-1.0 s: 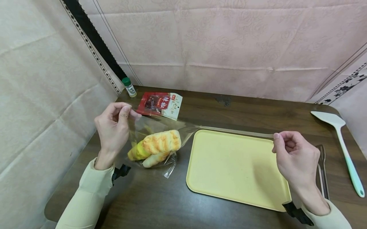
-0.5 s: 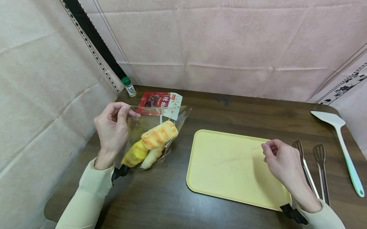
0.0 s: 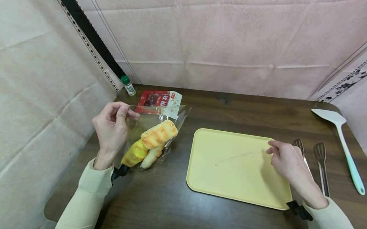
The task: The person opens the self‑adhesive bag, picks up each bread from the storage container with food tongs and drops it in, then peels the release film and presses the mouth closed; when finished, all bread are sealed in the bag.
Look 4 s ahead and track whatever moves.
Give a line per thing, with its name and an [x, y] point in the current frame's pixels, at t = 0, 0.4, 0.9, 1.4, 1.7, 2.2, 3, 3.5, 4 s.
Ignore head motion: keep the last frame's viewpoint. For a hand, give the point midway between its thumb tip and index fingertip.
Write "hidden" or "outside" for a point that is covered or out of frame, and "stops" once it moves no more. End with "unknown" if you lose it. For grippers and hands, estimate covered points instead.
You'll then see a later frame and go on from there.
clear plastic bag of bread rolls: [154, 141] [154, 140] [154, 140] [151, 141] [151, 142] [151, 143] [158, 145] stops
left hand: [127, 106] [128, 106] [128, 106] [126, 105] [133, 109] [133, 113] [132, 115] [129, 119] [130, 124]
right hand: [270, 146] [249, 136] [191, 121] [172, 125] [175, 126] [180, 127] [186, 128] [189, 132] [194, 131]

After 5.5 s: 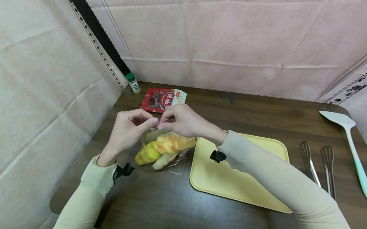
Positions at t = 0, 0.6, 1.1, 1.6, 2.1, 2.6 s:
left hand: [155, 121] [153, 121] [150, 119] stops
right hand: [158, 129] [178, 130] [189, 131] [192, 134] [195, 137] [188, 133]

